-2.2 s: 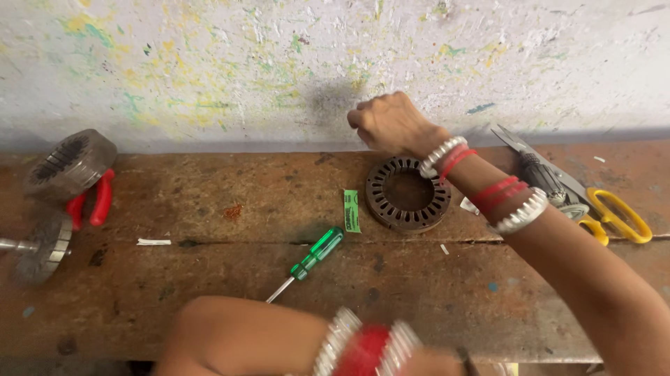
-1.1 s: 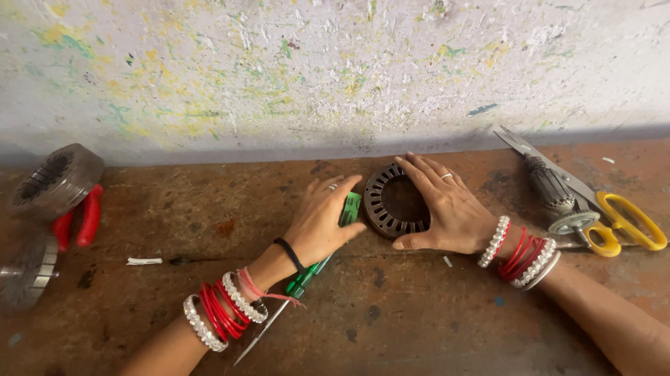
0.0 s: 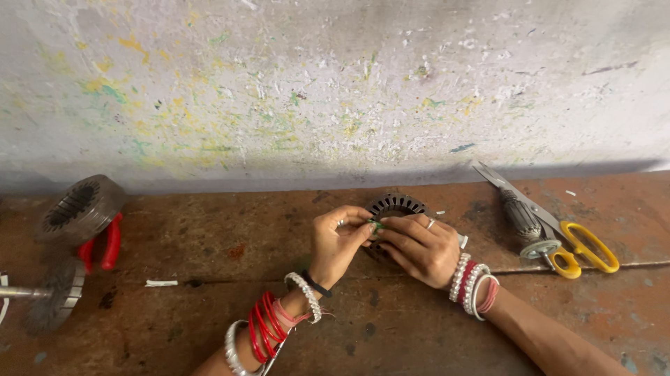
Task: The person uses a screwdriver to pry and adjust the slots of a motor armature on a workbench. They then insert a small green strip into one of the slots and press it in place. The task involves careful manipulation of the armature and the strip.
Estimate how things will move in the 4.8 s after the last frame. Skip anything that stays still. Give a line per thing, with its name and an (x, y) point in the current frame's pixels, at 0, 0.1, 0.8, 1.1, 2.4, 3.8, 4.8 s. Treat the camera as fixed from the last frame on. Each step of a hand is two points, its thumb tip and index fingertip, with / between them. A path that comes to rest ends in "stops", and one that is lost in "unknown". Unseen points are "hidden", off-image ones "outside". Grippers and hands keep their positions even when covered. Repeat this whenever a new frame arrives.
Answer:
slotted metal stator ring: (396, 221) (396, 221) (396, 221) (396, 221) (393, 237) (356, 231) (381, 243)
small green strip: (376, 227) (388, 216) (448, 203) (462, 213) stops
green-handled screwdriver: (305, 311) (304, 309) (300, 300) (331, 258) (484, 185) (465, 246) (452, 244)
left hand: (372, 225)/(372, 214) (375, 227)/(376, 212) (334, 257)/(319, 262) (324, 208)/(323, 205) (367, 226)/(351, 219) (338, 207)/(325, 190) (380, 218)/(373, 234)
right hand: (386, 241)/(384, 224) (395, 230)/(397, 217) (450, 204)/(461, 199) (417, 239)/(414, 229) (448, 204)/(449, 208) (430, 226)/(428, 222) (415, 230)/(410, 217)

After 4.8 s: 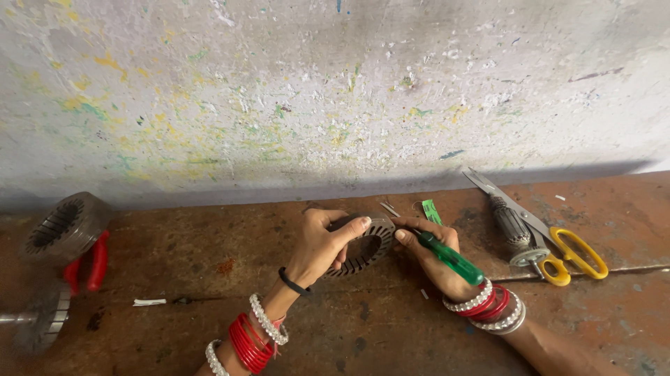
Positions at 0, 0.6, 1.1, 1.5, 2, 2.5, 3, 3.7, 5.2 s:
slotted metal stator ring: (359, 245) (363, 211) (355, 204) (354, 201) (369, 208) (371, 206) (362, 202) (362, 202) (381, 210)
green-handled screwdriver: (433, 245) (449, 272) (422, 284) (415, 287) (409, 288) (404, 283) (413, 294) (410, 290) (415, 282)
left hand: (364, 222)/(359, 238) (368, 191)/(364, 203) (355, 173)/(358, 177) (353, 171)/(357, 181) (380, 187)/(365, 208) (380, 186)/(363, 210) (368, 177)/(363, 194) (366, 177)/(360, 197) (395, 201)/(381, 204)
right hand: (400, 234)/(395, 221) (422, 245)/(417, 246) (397, 268)/(394, 263) (395, 269)/(391, 261) (392, 276)/(396, 270) (386, 275)/(393, 274) (394, 280)/(398, 274) (391, 275)/(395, 269) (394, 270)/(397, 267)

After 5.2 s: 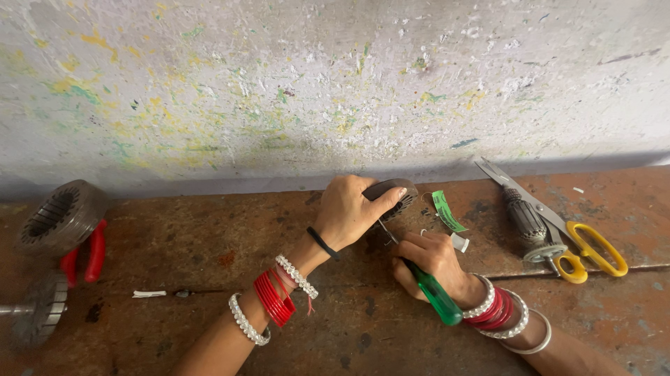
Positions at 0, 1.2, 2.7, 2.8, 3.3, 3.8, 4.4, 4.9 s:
green-handled screwdriver: (422, 277) (433, 263) (445, 264) (444, 263) (419, 269) (429, 299) (424, 289) (450, 264)
right hand: (400, 264)/(403, 261) (409, 256)/(408, 254) (417, 256)/(428, 254) (416, 254)/(426, 254) (403, 254)/(407, 254) (414, 276)/(422, 271) (409, 266)/(422, 265) (427, 250)/(434, 249)

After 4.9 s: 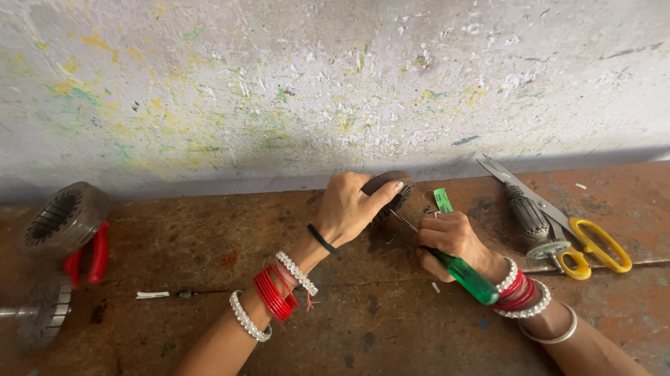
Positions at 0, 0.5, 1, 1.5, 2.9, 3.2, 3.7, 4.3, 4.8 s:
green-handled screwdriver: (450, 262) (431, 274) (434, 265) (437, 283) (435, 272) (433, 286) (429, 282) (447, 267) (439, 284)
left hand: (398, 187)/(379, 203) (395, 189)/(390, 197) (380, 198)/(381, 197) (397, 194)/(386, 197) (393, 193)/(387, 189) (393, 192)/(386, 190) (395, 193)/(386, 195) (388, 190)/(384, 190) (388, 188)/(384, 191)
right hand: (427, 249)/(434, 248) (417, 263)/(426, 256) (416, 252)/(420, 249) (417, 267)/(420, 262) (417, 257)/(422, 256) (417, 269)/(427, 266) (412, 263)/(422, 258) (425, 253)/(427, 249) (420, 264)/(433, 264)

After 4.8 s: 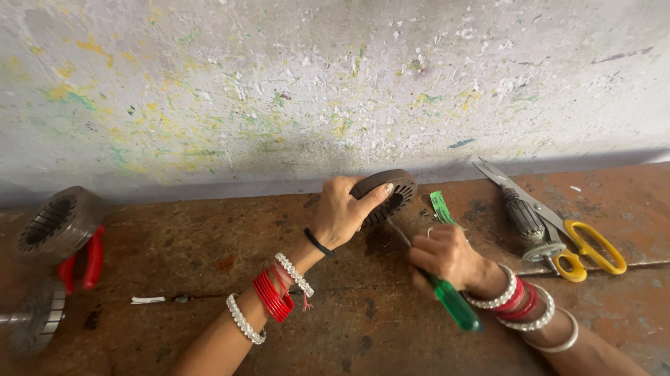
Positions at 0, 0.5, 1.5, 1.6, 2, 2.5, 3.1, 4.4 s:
slotted metal stator ring: (382, 198) (380, 196) (382, 198) (382, 197) (377, 202) (368, 207) (372, 208) (381, 196)
green-handled screwdriver: (438, 284) (433, 284) (449, 270) (447, 271) (440, 297) (432, 297) (438, 278) (465, 258)
left hand: (387, 188)/(383, 191) (383, 182)/(378, 197) (384, 191)/(382, 192) (383, 190)/(382, 194) (391, 187)/(372, 203) (387, 189)/(355, 210) (391, 196)/(355, 213) (391, 204)/(383, 180)
right hand: (418, 265)/(431, 264) (413, 261)/(427, 261) (428, 256)/(434, 254) (426, 254)/(434, 255) (418, 277)/(434, 270) (415, 281)/(423, 273) (415, 266)/(417, 262) (441, 238)/(440, 240)

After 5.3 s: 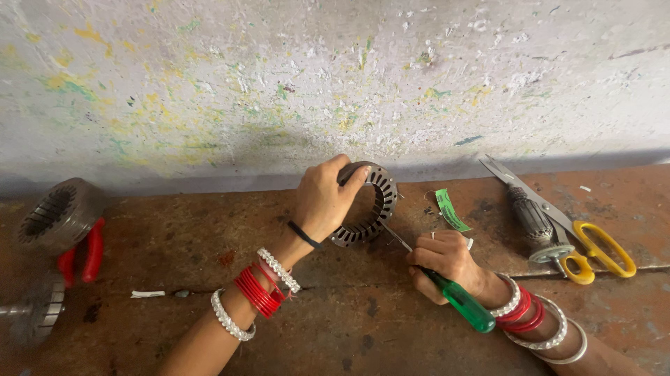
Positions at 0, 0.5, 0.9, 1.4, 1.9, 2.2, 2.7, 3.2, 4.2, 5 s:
slotted metal stator ring: (361, 204) (366, 205) (370, 207) (373, 208) (367, 205) (372, 205) (369, 205) (374, 206) (367, 204) (375, 206)
green-handled screwdriver: (443, 283) (438, 283) (447, 274) (454, 264) (448, 284) (447, 280) (444, 284) (452, 275) (446, 285) (454, 279)
left hand: (366, 170)/(350, 183) (379, 175)/(361, 180) (386, 182)/(369, 186) (392, 188)/(368, 191) (380, 177)/(363, 178) (387, 180)/(369, 183) (383, 177)/(366, 178) (389, 182)/(370, 183) (380, 175)/(366, 176) (390, 186)/(372, 185)
right hand: (419, 268)/(418, 264) (417, 266)/(416, 261) (418, 262)/(419, 260) (426, 256)/(429, 258) (426, 265)/(424, 261) (424, 261)/(423, 259) (424, 265)/(421, 260) (425, 257)/(427, 259) stops

